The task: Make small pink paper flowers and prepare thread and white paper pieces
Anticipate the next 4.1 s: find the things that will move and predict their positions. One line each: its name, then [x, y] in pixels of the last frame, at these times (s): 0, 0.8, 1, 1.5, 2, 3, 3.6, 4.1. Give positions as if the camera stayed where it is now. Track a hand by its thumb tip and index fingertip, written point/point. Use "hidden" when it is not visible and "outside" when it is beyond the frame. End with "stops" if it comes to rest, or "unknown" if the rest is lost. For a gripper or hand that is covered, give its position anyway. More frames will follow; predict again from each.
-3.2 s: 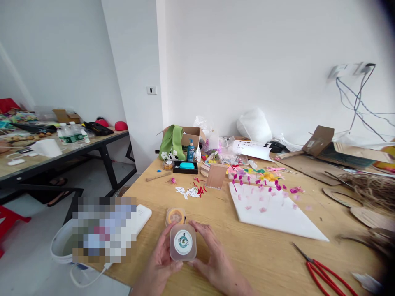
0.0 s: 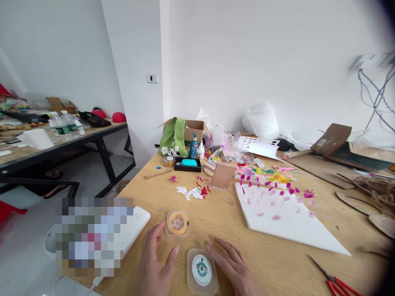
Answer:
clear plastic case with small black mark: [178, 224] [177, 222] [176, 222] [176, 224] [175, 227] [177, 229] [180, 232] [180, 231]
left hand: [173, 243]/[163, 226] [173, 244]/[168, 219] stops
right hand: outside/[207, 248] [179, 231]/[173, 205] [177, 232]/[172, 206] [177, 230]/[174, 205] [175, 226]/[174, 206] [179, 228]/[176, 202] [177, 224]/[177, 198] [177, 219]/[178, 194]

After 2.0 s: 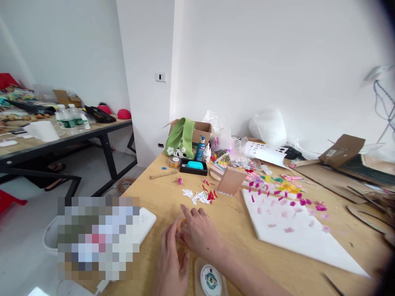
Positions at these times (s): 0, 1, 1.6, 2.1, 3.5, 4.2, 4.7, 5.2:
spool of yellow thread: [183, 229] [185, 228] [187, 227] [189, 225] [186, 222] [197, 211] [194, 213] [194, 214]
clear plastic case with small black mark: [183, 233] [185, 235] [188, 238] [188, 237] [191, 234] stops
left hand: [181, 248]/[175, 224] [182, 249]/[177, 222] [182, 249]/[177, 222] [183, 246]/[175, 221] [181, 232]/[176, 223] [192, 214]/[186, 202] [187, 218]/[187, 205] [187, 219]/[191, 208]
right hand: [183, 231]/[181, 210] [187, 234]/[184, 206] [185, 230]/[185, 202] [186, 225]/[186, 197] [200, 242]/[192, 209] [210, 212]/[201, 206] [207, 212]/[198, 208] [206, 213]/[196, 206]

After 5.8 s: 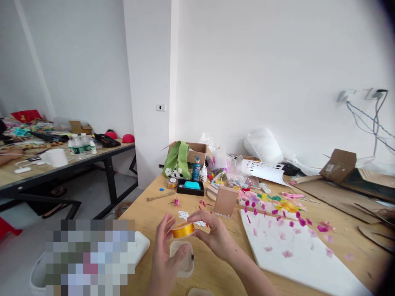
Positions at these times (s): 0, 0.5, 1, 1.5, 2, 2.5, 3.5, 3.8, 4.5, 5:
spool of yellow thread: [183, 229] [179, 232] [179, 234] [178, 234] [181, 234] [183, 236] [188, 240] [187, 238] [191, 243] [189, 241]
left hand: [182, 241]/[168, 216] [178, 240]/[178, 226] [178, 239]/[179, 226] [178, 238]/[179, 225] [180, 240]/[181, 228] [183, 245]/[183, 232] [186, 248]/[188, 237] [185, 248]/[186, 234] [188, 249]/[192, 238] [186, 249]/[188, 236]
right hand: [193, 232]/[187, 224] [195, 230]/[187, 217] [199, 238]/[177, 236] [199, 232]/[182, 227] [196, 229]/[188, 234] [199, 229]/[194, 238] [205, 235]/[203, 243] [205, 235]/[202, 241] [203, 237]/[209, 247] [210, 239]/[209, 246]

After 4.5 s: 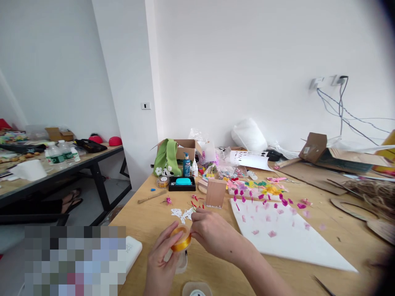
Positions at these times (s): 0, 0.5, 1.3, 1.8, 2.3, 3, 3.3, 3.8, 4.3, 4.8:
spool of yellow thread: [181, 240] [180, 238] [177, 238] [181, 242] [179, 257] [179, 271] [185, 282] stops
left hand: [179, 246]/[182, 235] [178, 246]/[178, 233] [178, 242]/[177, 228] [180, 243]/[178, 234] [181, 245]/[181, 238] [187, 252]/[188, 262] [194, 264]/[194, 274] [194, 262]/[192, 274] [194, 263]/[195, 275] [194, 262]/[192, 272]
right hand: [193, 232]/[199, 241] [199, 232]/[199, 240] [203, 228]/[198, 230] [199, 225]/[199, 226] [198, 219]/[199, 219] [207, 256]/[202, 259] [212, 262]/[215, 268] [212, 255]/[210, 270] [202, 273]/[204, 280] [206, 266]/[208, 270]

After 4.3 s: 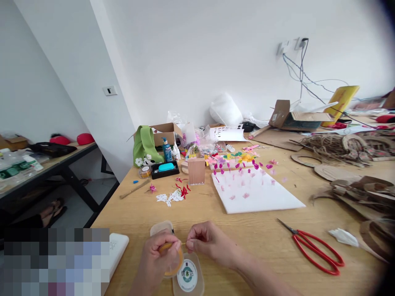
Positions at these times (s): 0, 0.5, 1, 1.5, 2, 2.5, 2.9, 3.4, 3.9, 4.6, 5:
spool of yellow thread: [172, 259] [170, 258] [164, 252] [162, 250] [164, 252] [170, 251] [169, 255] [166, 254] [172, 244] [173, 238] [174, 238]
left hand: [178, 241]/[180, 250] [177, 240]/[177, 249] [169, 233]/[169, 242] [167, 232]/[166, 243] [168, 233]/[169, 242] [178, 243]/[175, 235] [174, 237]/[177, 238] [173, 238]/[173, 245] [180, 248]/[178, 236] [179, 243]/[177, 229] [178, 246]/[177, 237]
right hand: [185, 247]/[188, 252] [187, 241]/[191, 242] [193, 225]/[199, 230] [195, 224]/[201, 229] [194, 225]/[201, 230] [205, 214]/[206, 218] [205, 211]/[208, 217] [202, 217]/[206, 222] [188, 248]/[193, 247] [195, 232]/[199, 236] [194, 238]/[195, 244]

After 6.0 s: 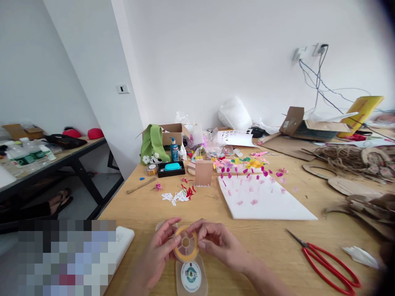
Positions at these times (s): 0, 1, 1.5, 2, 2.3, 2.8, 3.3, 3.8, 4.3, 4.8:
spool of yellow thread: [186, 243] [176, 233] [179, 246] [176, 258] [177, 265] [177, 274] [175, 272] [170, 269] stops
left hand: [182, 235]/[182, 220] [177, 234]/[176, 215] [181, 242]/[182, 223] [183, 236]/[179, 245] [186, 238]/[183, 246] [191, 251]/[187, 256] [189, 250]/[185, 259] [184, 248]/[178, 255] stops
right hand: [199, 242]/[201, 247] [207, 219]/[208, 228] [206, 217]/[210, 226] [203, 227]/[203, 235] [203, 227]/[202, 235] [201, 231]/[201, 237] [200, 224]/[206, 235] [211, 211]/[218, 223] [214, 207]/[216, 218] [212, 210]/[214, 221]

